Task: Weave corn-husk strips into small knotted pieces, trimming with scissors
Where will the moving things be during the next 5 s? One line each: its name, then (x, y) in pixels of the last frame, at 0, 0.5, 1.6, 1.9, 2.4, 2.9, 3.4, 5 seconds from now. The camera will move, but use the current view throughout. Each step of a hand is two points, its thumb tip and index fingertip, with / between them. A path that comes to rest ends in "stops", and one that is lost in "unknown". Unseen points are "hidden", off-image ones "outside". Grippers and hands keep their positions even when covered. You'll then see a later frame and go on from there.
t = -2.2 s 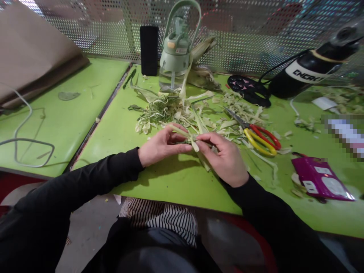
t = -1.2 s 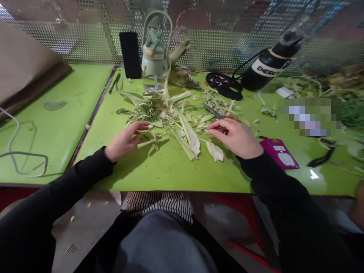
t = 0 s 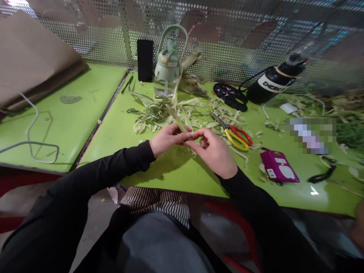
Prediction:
wide pale corn-husk leaf: (181, 126) (191, 132) (189, 129) (184, 133) (192, 135) (192, 131) (184, 166) (189, 159)
left hand: (191, 133)/(190, 132) (189, 134)/(183, 130) (184, 136)/(182, 132) (183, 138)/(182, 134) (183, 139)/(185, 134) (183, 139)/(180, 137) (182, 174)/(174, 183) (188, 141)/(187, 146)
right hand: (186, 141)/(192, 140) (186, 141)/(190, 145) (193, 136)/(193, 133) (188, 132)/(193, 129) (184, 134)/(187, 132) (192, 132)/(194, 136) (179, 166)/(180, 167) unknown

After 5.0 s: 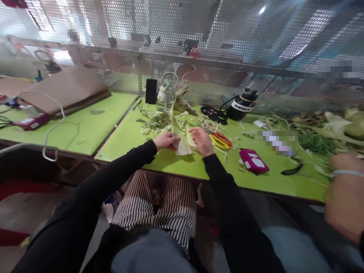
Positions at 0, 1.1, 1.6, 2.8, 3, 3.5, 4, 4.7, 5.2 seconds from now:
wide pale corn-husk leaf: (180, 138) (188, 123) (188, 140) (185, 139) (183, 136) (187, 137) (187, 137) (187, 134) (182, 138)
left hand: (181, 139)/(180, 141) (187, 136)/(184, 139) (189, 152)/(186, 156) (182, 131)/(182, 137) (183, 132)/(182, 137) (182, 132)/(183, 136) (181, 132)/(182, 135) (180, 130)/(180, 134) (182, 132)/(178, 139)

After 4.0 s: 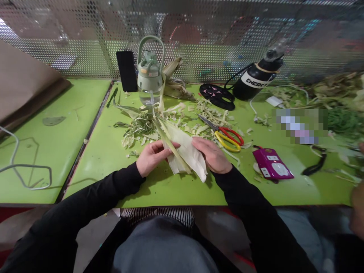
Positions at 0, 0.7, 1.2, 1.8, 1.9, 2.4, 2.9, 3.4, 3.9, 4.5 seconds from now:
wide pale corn-husk leaf: (185, 150) (184, 144) (178, 153) (174, 156) (173, 155) (183, 141) (183, 140) (182, 148) (185, 154) (181, 156)
narrow corn-husk strip: (172, 148) (168, 144) (171, 139) (174, 134) (173, 134) (168, 130) (170, 129) (168, 130) (171, 132) (168, 130)
left hand: (176, 148)/(178, 147) (174, 145)/(174, 145) (177, 147)/(172, 152) (179, 152)/(177, 151) (179, 151)/(177, 150) (177, 148)/(171, 151) (176, 152)/(173, 154) (183, 161)/(177, 164) (179, 158)/(174, 158) (180, 152)/(172, 155)
right hand: (190, 140)/(190, 148) (192, 137)/(193, 142) (181, 146)/(186, 157) (177, 151)/(181, 154) (177, 152)/(181, 154) (182, 145)/(183, 146) (182, 146)/(183, 146) (179, 151)/(181, 152) (184, 143)/(184, 150) (177, 152)/(178, 153)

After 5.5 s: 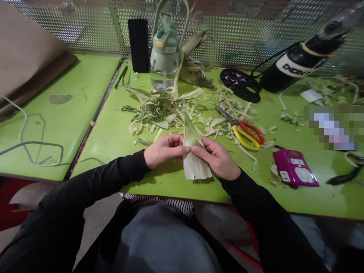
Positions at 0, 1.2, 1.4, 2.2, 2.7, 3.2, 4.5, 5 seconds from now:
wide pale corn-husk leaf: (195, 152) (217, 122) (205, 120) (182, 134) (183, 114) (173, 116) (156, 101) (160, 107)
narrow corn-husk strip: (181, 117) (170, 105) (168, 105) (160, 71) (161, 94) (160, 86) (159, 78) hidden
red and yellow scissors: (242, 130) (242, 130) (242, 130) (242, 130) (242, 130) (242, 130) (217, 155) (193, 146)
left hand: (195, 150)/(184, 150) (214, 137)/(202, 139) (211, 131)/(200, 132) (162, 84)/(164, 94) (186, 122)/(181, 125) (186, 120)/(184, 124) (170, 95)/(168, 95) (174, 96)/(171, 100)
right hand: (191, 147)/(189, 148) (208, 114)/(205, 117) (208, 115)/(204, 124) (187, 143)/(194, 147) (191, 130)/(191, 136) (194, 128)/(194, 137) (208, 165)/(204, 154) (177, 155)/(181, 144)

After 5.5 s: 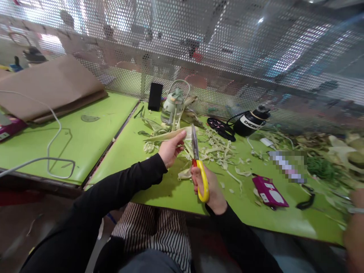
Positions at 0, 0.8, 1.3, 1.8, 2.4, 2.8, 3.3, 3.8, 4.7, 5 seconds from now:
wide pale corn-husk leaf: (173, 135) (177, 138) (175, 139) (176, 139) (176, 139) (177, 141) (183, 145) (181, 148) (194, 152) (185, 147)
narrow corn-husk strip: hidden (176, 124) (175, 125) (175, 125) (175, 125) (175, 128) (175, 132) (174, 133) (177, 132) (176, 130)
red and yellow scissors: (198, 165) (201, 177) (196, 170) (197, 171) (197, 171) (199, 173) (226, 169) (229, 170) stops
left hand: (187, 131)/(184, 134) (193, 134)/(188, 136) (193, 134)/(187, 138) (192, 135)/(187, 138) (193, 137)/(189, 140) (196, 141)/(190, 143) (199, 157)/(197, 157) (187, 165)/(184, 164) (199, 156)/(194, 165) (189, 148)/(188, 158)
right hand: (191, 166)/(190, 170) (191, 180)/(192, 174) (187, 174)/(186, 169) (189, 176)/(187, 172) (189, 177)/(188, 177) (190, 178)/(190, 180) (226, 166)/(228, 162) (185, 159)/(187, 156) (195, 154)/(194, 158) (191, 164)/(185, 161)

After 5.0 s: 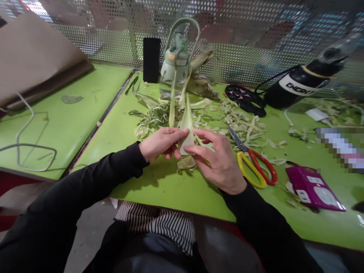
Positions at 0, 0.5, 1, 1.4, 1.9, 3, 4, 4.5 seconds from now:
wide pale corn-husk leaf: (187, 129) (195, 130) (201, 119) (196, 116) (192, 120) (193, 124) (191, 134) (192, 135)
left hand: (192, 130)/(190, 144) (195, 145)/(196, 144) (201, 146)/(194, 142) (200, 144)/(192, 139) (201, 145)/(194, 140) (194, 146)/(190, 141) (193, 153)/(194, 148) (194, 155)/(196, 151)
right hand: (195, 152)/(186, 149) (198, 146)/(197, 146) (201, 146)/(203, 148) (201, 147)/(204, 142) (199, 148)/(201, 142) (197, 148)/(205, 148) (196, 155)/(194, 153) (198, 155)/(195, 155)

